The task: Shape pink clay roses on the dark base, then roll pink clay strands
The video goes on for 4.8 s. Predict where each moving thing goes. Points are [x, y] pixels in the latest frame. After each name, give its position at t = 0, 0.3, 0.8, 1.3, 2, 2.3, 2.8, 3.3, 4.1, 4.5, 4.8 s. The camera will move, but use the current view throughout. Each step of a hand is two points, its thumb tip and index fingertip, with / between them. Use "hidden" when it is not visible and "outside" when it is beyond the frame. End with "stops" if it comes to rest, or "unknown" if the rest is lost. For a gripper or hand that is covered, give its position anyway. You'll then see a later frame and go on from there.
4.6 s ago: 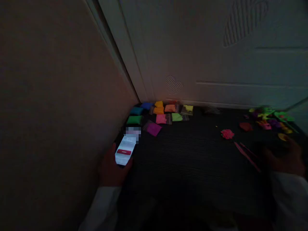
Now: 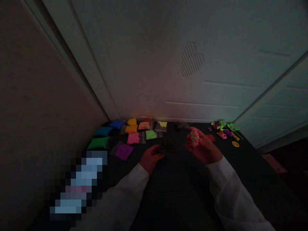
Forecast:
dark clay base: [167, 145] [166, 147] [168, 148] [172, 152] [172, 152] [172, 151] [171, 152] [170, 151] [167, 148] stops
pink clay rose cluster: [194, 138] [200, 145] [202, 144] [187, 145] [175, 152] [174, 153] [175, 151] [173, 151] [170, 150] stops
left hand: [165, 154]/[164, 145] [165, 154]/[165, 145] [165, 155]/[164, 148] [167, 160]/[168, 149] [170, 162]/[172, 153] [170, 161]/[172, 153] [171, 160]/[172, 152] [170, 159]/[171, 151] stops
right hand: [199, 140]/[192, 129] [205, 149]/[192, 132] [209, 143]/[191, 132] [191, 147]/[190, 132] [181, 154]/[181, 136] [180, 155]/[180, 137] [180, 151]/[182, 136] [179, 153]/[179, 138] [174, 161]/[171, 156] [173, 160]/[170, 155] [174, 161]/[170, 153]

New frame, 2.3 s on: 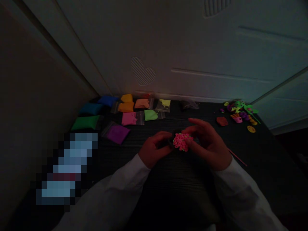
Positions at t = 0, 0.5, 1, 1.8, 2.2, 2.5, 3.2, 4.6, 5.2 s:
dark clay base: [176, 137] [176, 137] [174, 136] [170, 132] [171, 134] [171, 134] [175, 138] [173, 137] [172, 139]
pink clay rose cluster: [182, 142] [183, 140] [180, 139] [176, 138] [176, 140] [176, 141] [174, 134] [173, 132] [173, 136]
left hand: [174, 148]/[177, 138] [176, 147]/[177, 138] [174, 146]/[175, 136] [172, 146]/[171, 133] [173, 147]/[173, 134] [173, 148]/[174, 135] [170, 142]/[170, 130] [169, 140]/[170, 131] [165, 142]/[166, 133]
right hand: [188, 143]/[190, 120] [190, 138]/[193, 119] [187, 140]/[189, 121] [180, 150]/[176, 145] [179, 150]/[176, 143] [180, 150]/[176, 141] [197, 137]/[196, 122] [174, 141]/[173, 135] [173, 144]/[174, 127]

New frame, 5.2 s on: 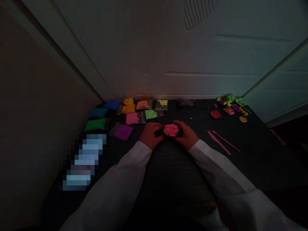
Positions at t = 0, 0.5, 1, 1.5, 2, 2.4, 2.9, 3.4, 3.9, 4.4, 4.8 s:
pink clay rose cluster: [171, 130] [174, 129] [175, 137] [170, 137] [171, 138] [169, 134] [169, 133] [170, 133] [166, 122] [171, 128] [171, 131]
left hand: [165, 136]/[165, 129] [168, 138]/[170, 129] [169, 144]/[171, 135] [166, 143]/[167, 128] [166, 145]/[168, 130] [166, 142]/[166, 131] [169, 141]/[169, 131] [168, 144]/[168, 132] [166, 133]/[167, 127] [169, 138]/[169, 130] [167, 137]/[167, 130]
right hand: [172, 137]/[171, 123] [174, 139]/[176, 121] [176, 144]/[175, 122] [189, 130]/[187, 119] [187, 132]/[185, 126] [186, 135]/[184, 126] [181, 133]/[180, 128] [181, 132]/[180, 130] [176, 134]/[175, 133] [173, 136]/[173, 133] [174, 137]/[174, 132]

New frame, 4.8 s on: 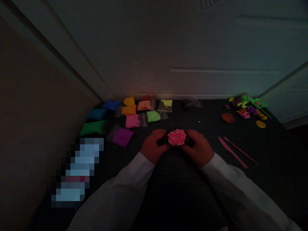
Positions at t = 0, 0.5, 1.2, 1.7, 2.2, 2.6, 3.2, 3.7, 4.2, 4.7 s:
pink clay rose cluster: [177, 137] [175, 139] [179, 137] [173, 144] [171, 142] [170, 141] [170, 140] [172, 140] [175, 140] [175, 141]
left hand: [172, 144]/[172, 135] [169, 145]/[170, 137] [165, 138]/[165, 126] [172, 145]/[172, 130] [171, 144]/[170, 130] [171, 143]/[170, 130] [170, 141]/[169, 130] [173, 143]/[172, 131] [175, 145]/[173, 133] [176, 145]/[174, 133]
right hand: [179, 144]/[179, 138] [179, 145]/[177, 139] [180, 147]/[176, 136] [178, 151]/[173, 140] [180, 149]/[175, 138] [180, 148]/[174, 139] [181, 147]/[175, 137] [177, 149]/[176, 132] [178, 147]/[177, 135] [178, 147]/[178, 136]

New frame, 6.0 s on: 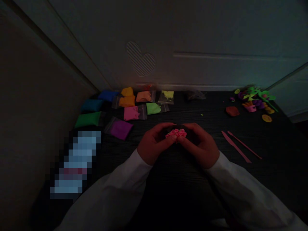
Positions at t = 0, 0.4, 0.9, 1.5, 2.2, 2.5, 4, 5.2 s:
dark clay base: [177, 130] [176, 130] [177, 130] [176, 130] [175, 129] [178, 132] [177, 139] [175, 135]
pink clay rose cluster: [176, 134] [176, 134] [176, 134] [176, 134] [176, 135] [180, 139] [180, 148] [175, 142]
left hand: [177, 138]/[175, 126] [177, 138]/[175, 127] [176, 138]/[175, 127] [177, 138]/[175, 127] [165, 130]/[168, 125] [168, 132]/[169, 124] [170, 144]/[170, 127] [168, 133]/[168, 126]
right hand: [179, 141]/[179, 129] [180, 140]/[179, 128] [180, 139]/[179, 129] [179, 140]/[179, 130] [179, 139]/[179, 128] [183, 138]/[181, 130] [183, 147]/[178, 139] [179, 142]/[178, 133]

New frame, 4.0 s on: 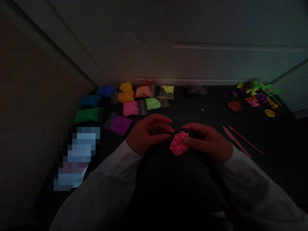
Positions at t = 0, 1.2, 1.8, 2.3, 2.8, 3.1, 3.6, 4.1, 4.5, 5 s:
pink clay rose cluster: [180, 143] [175, 137] [174, 144] [177, 144] [175, 143] [174, 143] [174, 143] [172, 142] [177, 135] [177, 130]
left hand: [170, 138]/[170, 122] [168, 128]/[168, 121] [172, 133]/[173, 126] [171, 136]/[173, 131] [171, 134]/[172, 132] [171, 133]/[171, 132] [171, 133]/[172, 126] [170, 130]/[171, 123] [166, 128]/[169, 123] [175, 144]/[173, 129]
right hand: [183, 142]/[178, 133] [179, 137]/[178, 128] [177, 144]/[173, 134] [179, 141]/[175, 134] [185, 131]/[179, 131] [185, 136]/[180, 133] [184, 137]/[180, 134] [183, 134]/[177, 130] [182, 140]/[176, 127] [182, 135]/[177, 126]

